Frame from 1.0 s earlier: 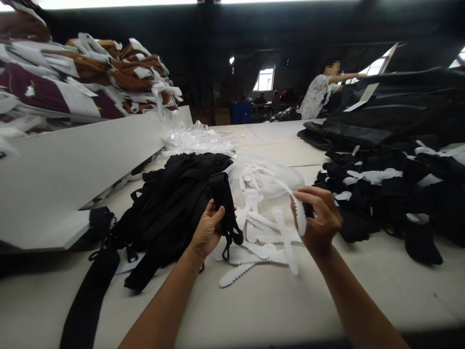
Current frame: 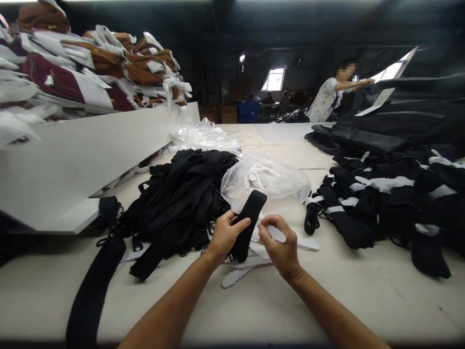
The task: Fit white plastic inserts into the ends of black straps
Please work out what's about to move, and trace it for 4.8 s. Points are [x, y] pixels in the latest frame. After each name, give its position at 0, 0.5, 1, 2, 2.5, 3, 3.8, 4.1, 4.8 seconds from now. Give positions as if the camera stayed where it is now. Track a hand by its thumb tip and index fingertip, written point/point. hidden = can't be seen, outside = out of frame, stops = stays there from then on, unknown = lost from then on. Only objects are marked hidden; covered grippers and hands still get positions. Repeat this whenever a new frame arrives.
black strap with hooks: [246, 225] [251, 223] [250, 239] [246, 241] [250, 241] [255, 243] [256, 230] [257, 229] [254, 246]
white serrated plastic strip: [270, 231] [248, 222] [254, 220] [247, 223] [249, 222] [253, 222] [253, 222] [254, 225] [250, 218]
left hand: [253, 219]/[250, 214] [250, 231]/[251, 226] [253, 223]/[255, 224] [245, 219]/[245, 229] [247, 220]/[248, 229] [253, 228]/[255, 234] [251, 224]/[251, 225] [254, 225]/[255, 227] [249, 213]/[245, 220]
right hand: [261, 224]/[263, 225] [256, 227]/[253, 229] [252, 225]/[256, 227] [249, 225]/[255, 230] [250, 223]/[256, 230] [252, 225]/[257, 230] [260, 219]/[260, 225] [257, 217]/[259, 232] [259, 212]/[262, 224]

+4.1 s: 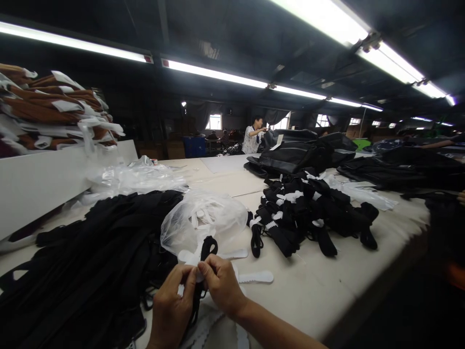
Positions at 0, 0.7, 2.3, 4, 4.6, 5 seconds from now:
black strap with hooks: [201, 276] [199, 300] hidden hidden hidden hidden
left hand: [197, 272]/[199, 274] [188, 261]/[187, 270] [167, 258]/[167, 260] unknown
right hand: [200, 261]/[205, 278] [203, 254]/[208, 267] [198, 260]/[195, 255] outside outside outside

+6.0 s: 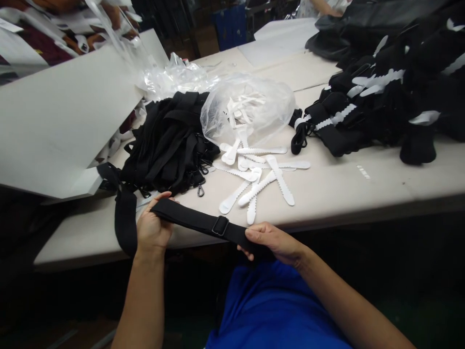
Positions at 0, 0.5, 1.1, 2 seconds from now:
black strap with buckle and hooks: [207, 224] [202, 233] [220, 251] [261, 243]
left hand: [168, 199]/[171, 194] [162, 202]/[171, 202] [179, 212]/[184, 211] [270, 263]/[268, 231]
right hand: [246, 231]/[240, 250] [251, 248]/[252, 253] [268, 283]/[263, 293] [263, 238]/[262, 239]

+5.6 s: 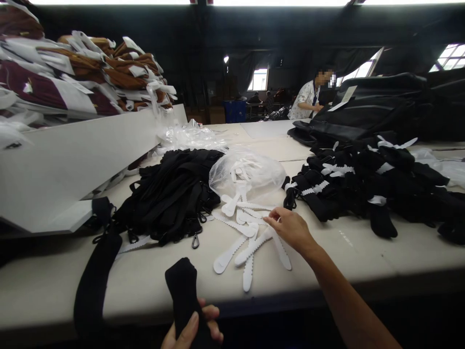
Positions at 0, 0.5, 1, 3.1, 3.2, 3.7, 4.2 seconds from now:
black strap with buckle and hooks: hidden hidden hidden [252, 207] [251, 205] [240, 202] [237, 206]
white serrated plastic strip: [280, 246] [281, 230] [289, 239] [270, 180] [268, 181] [254, 192] [253, 197]
right hand: [265, 220]/[271, 222] [282, 234]/[281, 236] [280, 235]/[279, 241] [258, 191]/[259, 200] [255, 194]/[257, 203] [248, 198]/[248, 201] [244, 199]/[243, 205]

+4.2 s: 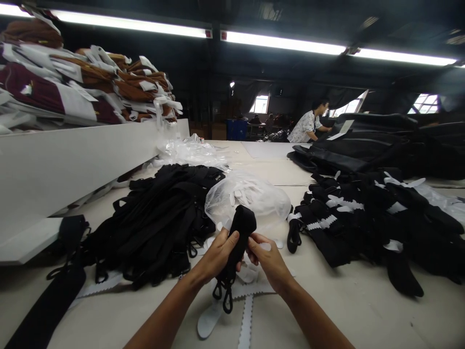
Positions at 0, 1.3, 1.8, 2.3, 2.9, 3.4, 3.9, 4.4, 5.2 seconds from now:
black strap with buckle and hooks: [237, 244] [237, 272] [236, 274] [238, 277] [237, 279] [240, 280] [233, 277] stops
white serrated plastic strip: [262, 246] [243, 241] [243, 241] [242, 243] [241, 242] [245, 245] [243, 245] stops
left hand: [239, 230]/[240, 239] [242, 240]/[245, 241] [243, 240]/[242, 248] [240, 242]/[242, 246] [241, 244]/[243, 247] [245, 244]/[245, 246] [241, 242]/[243, 245] [239, 249]/[244, 249] [235, 241]/[234, 243]
right hand: [246, 235]/[244, 241] [243, 243]/[239, 240] [243, 243]/[244, 239] [242, 244]/[241, 243] [244, 246]/[241, 245] stops

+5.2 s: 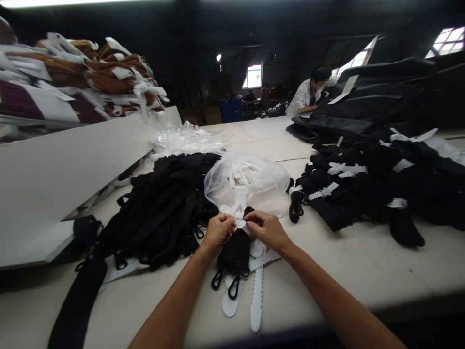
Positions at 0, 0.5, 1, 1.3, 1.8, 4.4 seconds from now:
black strap with buckle and hooks: [236, 249] [243, 248] [238, 240] [250, 238] [346, 177] hidden
white serrated plastic strip: [240, 223] [244, 221] [235, 217] [240, 216] [329, 176] hidden
left hand: [235, 219]/[235, 221] [249, 221]/[244, 220] [232, 208]/[230, 217] [237, 213]/[236, 217] [234, 212]/[234, 215] outside/[272, 343]
right hand: [247, 222]/[244, 221] [244, 217]/[250, 229] [241, 216]/[245, 228] [245, 217]/[246, 210] [339, 171]/[337, 165] outside/[303, 324]

